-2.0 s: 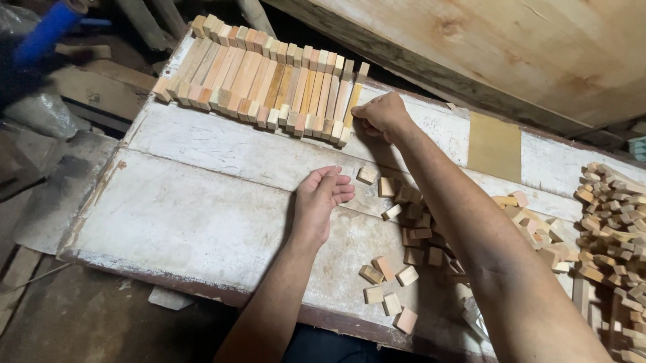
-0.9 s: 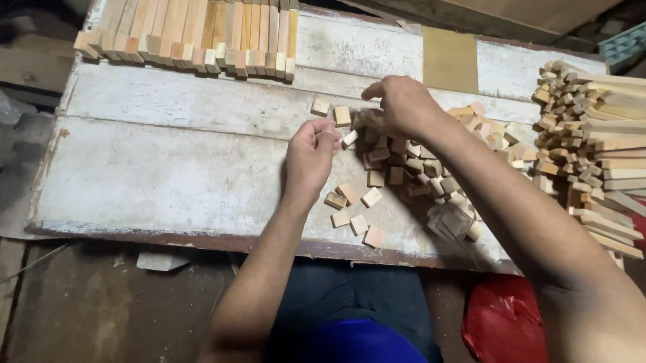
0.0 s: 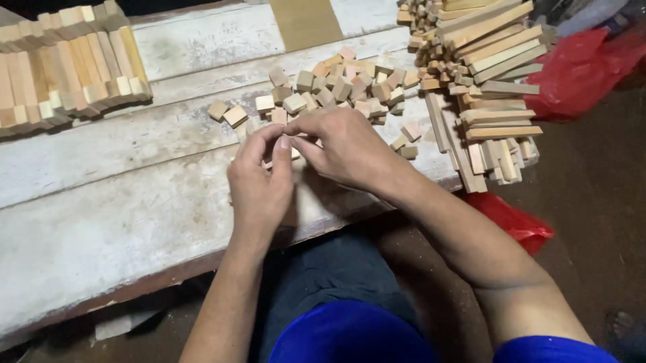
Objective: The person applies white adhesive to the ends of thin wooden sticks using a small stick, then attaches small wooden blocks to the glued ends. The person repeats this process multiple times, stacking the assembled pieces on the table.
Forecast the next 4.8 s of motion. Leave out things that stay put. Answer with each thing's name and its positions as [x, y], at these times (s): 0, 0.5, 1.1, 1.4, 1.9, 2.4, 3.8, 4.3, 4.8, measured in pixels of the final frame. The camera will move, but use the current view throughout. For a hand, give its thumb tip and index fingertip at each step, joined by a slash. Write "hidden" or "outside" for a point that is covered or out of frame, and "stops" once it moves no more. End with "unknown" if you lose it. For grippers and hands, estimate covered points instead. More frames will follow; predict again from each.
flat light wooden stick: [503, 132] [503, 132] [526, 129] [367, 163] [317, 185] [320, 212] [316, 233] [325, 236] [328, 237]
thin glue applicator stick: hidden [361, 184] [361, 184] [361, 184] [361, 184] [361, 184] [371, 187] [356, 213] [355, 207]
left hand: [284, 139]/[283, 125] [462, 150]/[459, 134] [460, 150]/[454, 138] [409, 160]/[407, 150] [324, 225]/[322, 207] [313, 250]/[311, 240] [313, 225]/[319, 212] [322, 229]/[328, 213] [321, 231]/[329, 215]
right hand: [297, 144]/[287, 137] [475, 131]/[488, 105] [485, 123]/[487, 112] [420, 253]/[409, 239] [315, 220]/[325, 187] [308, 233]/[306, 238] [395, 195]/[392, 202] [378, 217]/[372, 214] [377, 208]/[373, 208]

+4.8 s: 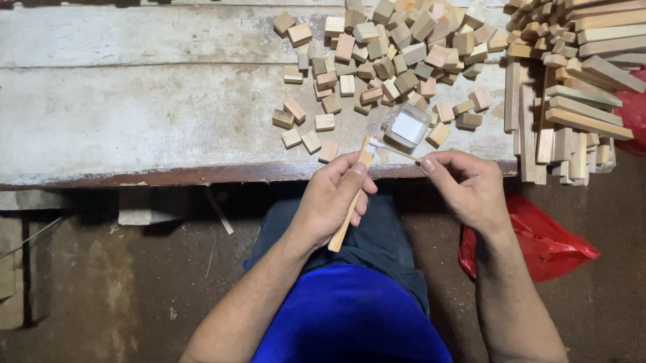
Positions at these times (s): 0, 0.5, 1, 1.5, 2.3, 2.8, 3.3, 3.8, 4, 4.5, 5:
flat light wooden stick: [352, 194] [350, 195] [352, 193] [329, 148] [329, 147] [329, 147] [328, 148] [327, 145] [327, 145] [333, 152] [330, 153]
thin glue applicator stick: [401, 153] [400, 154] [403, 142] [375, 203] [380, 209] [378, 214] [382, 197] [379, 202] [377, 207] [456, 139] [435, 133]
left hand: [361, 165]/[371, 155] [360, 165]/[369, 154] [357, 161]/[369, 153] [319, 113]/[336, 108] [319, 113]/[334, 109] [319, 112]/[333, 108] [317, 114]/[333, 106] [316, 111]/[327, 113] [316, 111]/[329, 111] [326, 119]/[339, 112] [324, 119]/[336, 114]
right hand: [425, 159]/[420, 158] [426, 159]/[420, 160] [429, 153]/[423, 152] [391, 206]/[388, 200] [396, 218]/[393, 206] [394, 222]/[392, 212] [397, 203]/[398, 189] [395, 208]/[394, 197] [393, 212]/[392, 202] [466, 147]/[472, 138] [438, 106]/[443, 81]

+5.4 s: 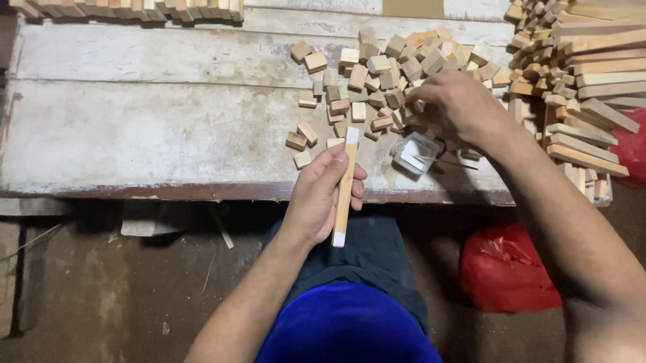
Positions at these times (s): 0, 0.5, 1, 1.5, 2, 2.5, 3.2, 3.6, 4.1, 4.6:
flat light wooden stick: [345, 187] [358, 192] [366, 197] [371, 197] [372, 197] [374, 198] [362, 250] [362, 256] [363, 259] [351, 225]
small greenish wooden block: [416, 105] [393, 180] [393, 189] [394, 193] [395, 193] [395, 197] [390, 195] [389, 203] [390, 209] [345, 168]
left hand: [344, 155]/[354, 147] [370, 192]/[375, 159] [395, 211]/[386, 170] [395, 213]/[387, 177] [397, 214]/[386, 179] [397, 214]/[389, 186] [379, 193]/[394, 207] [377, 198]/[390, 211] [379, 205]/[390, 216] [339, 187]/[361, 183]
right hand: [428, 116]/[412, 97] [401, 190]/[404, 161] [400, 196]/[400, 167] [401, 197]/[397, 170] [401, 201]/[397, 175] [400, 202]/[391, 175] [390, 190]/[384, 190] [388, 202]/[380, 195] [389, 211]/[377, 198] [395, 180]/[380, 173]

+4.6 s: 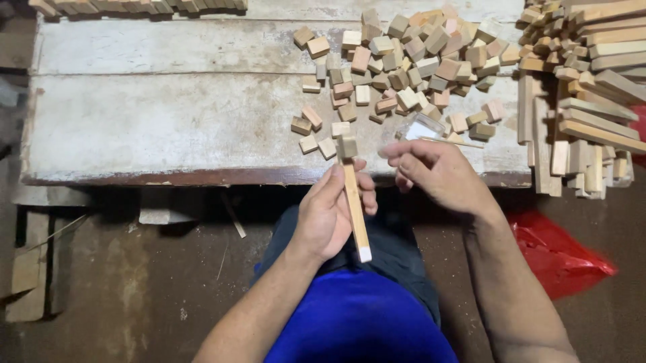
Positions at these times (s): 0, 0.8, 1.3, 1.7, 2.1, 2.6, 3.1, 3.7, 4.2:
flat light wooden stick: [355, 205] [343, 260] [281, 222] [280, 206] [300, 205] [317, 202] [325, 191] [325, 195] [336, 198]
small greenish wooden block: [347, 147] [306, 276] [269, 272] [280, 258] [293, 264] [303, 272] [309, 271] [308, 271] [315, 272]
small tan wooden block: [301, 125] [301, 125] [302, 127] [316, 142] [359, 166] [367, 176] [369, 168] [368, 171] [359, 178]
left hand: [342, 168]/[365, 163] [355, 252]/[370, 234] [279, 218]/[285, 191] [280, 197]/[283, 185] [305, 188]/[308, 171] [333, 189]/[336, 170] [329, 184]/[341, 167] [341, 184]/[343, 159] [367, 204]/[352, 163]
right hand: [397, 157]/[383, 153] [358, 264]/[377, 256] [308, 122]/[308, 120] [322, 135]/[317, 135] [370, 171]/[353, 155] [375, 181]/[372, 157] [377, 175]/[380, 150] [375, 177]/[373, 153] [362, 186]/[374, 162]

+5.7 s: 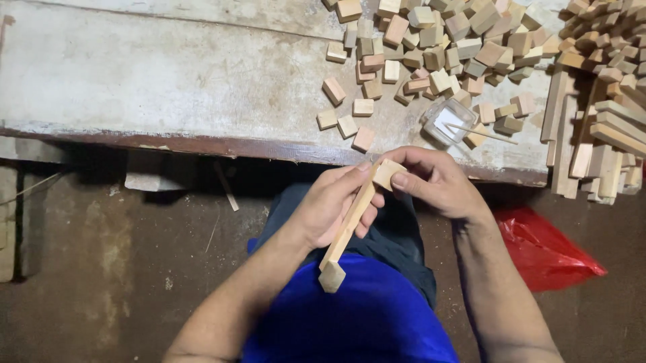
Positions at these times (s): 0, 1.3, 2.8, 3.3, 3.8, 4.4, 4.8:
flat light wooden stick: [351, 219] [360, 217] [358, 182] [367, 213] [363, 220] [371, 205] [386, 164]
small greenish wooden block: [332, 277] [348, 284] [355, 239] [363, 282] [356, 288] [362, 275] [380, 228]
small tan wooden block: [389, 174] [395, 158] [371, 116] [390, 153] [389, 160] [409, 142] [419, 100]
left hand: [368, 168]/[382, 181] [370, 159]/[389, 158] [355, 130]/[379, 126] [374, 150]/[389, 160] [375, 157]/[383, 169] [384, 139]/[397, 151] [387, 133]/[415, 131]
right hand: [391, 175]/[376, 165] [375, 160]/[364, 161] [395, 107]/[368, 129] [397, 141]/[373, 140] [400, 150]/[376, 145] [397, 135]/[380, 134] [398, 90]/[394, 100]

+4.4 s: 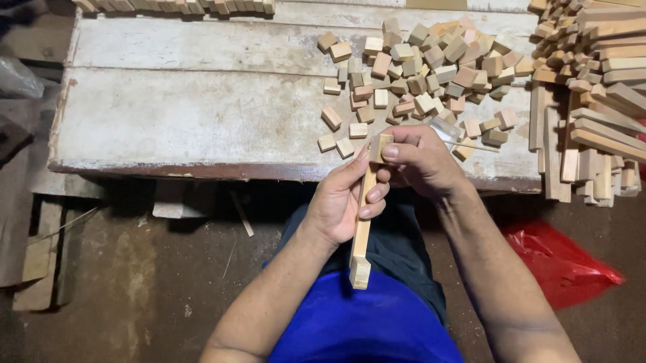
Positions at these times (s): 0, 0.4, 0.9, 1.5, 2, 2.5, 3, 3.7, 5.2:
flat light wooden stick: [364, 210] [378, 175] [374, 150] [362, 131] [363, 154] [350, 166] [350, 168] [375, 180] [378, 186]
thin glue applicator stick: [470, 146] [470, 146] [470, 146] [470, 146] [470, 146] [470, 146] [470, 146] [451, 144] [451, 130]
small greenish wooden block: [360, 273] [376, 232] [376, 200] [368, 167] [374, 204] [355, 219] [350, 218] [365, 227] [361, 236]
small tan wooden block: [382, 148] [389, 116] [380, 95] [355, 86] [364, 95] [388, 130] stops
left hand: [370, 151]/[383, 161] [375, 147]/[399, 145] [372, 137]/[394, 134] [356, 117]/[382, 116] [360, 138]/[377, 134] [348, 149]/[365, 141] [346, 149]/[364, 140] [378, 156]/[392, 150] [383, 160]/[397, 155]
right hand: [382, 148]/[370, 149] [380, 111]/[379, 120] [400, 83]/[376, 109] [383, 95]/[375, 122] [393, 90]/[389, 110] [384, 117]/[390, 135] [394, 131]/[396, 124] [461, 155]/[465, 157] [468, 134]/[465, 134]

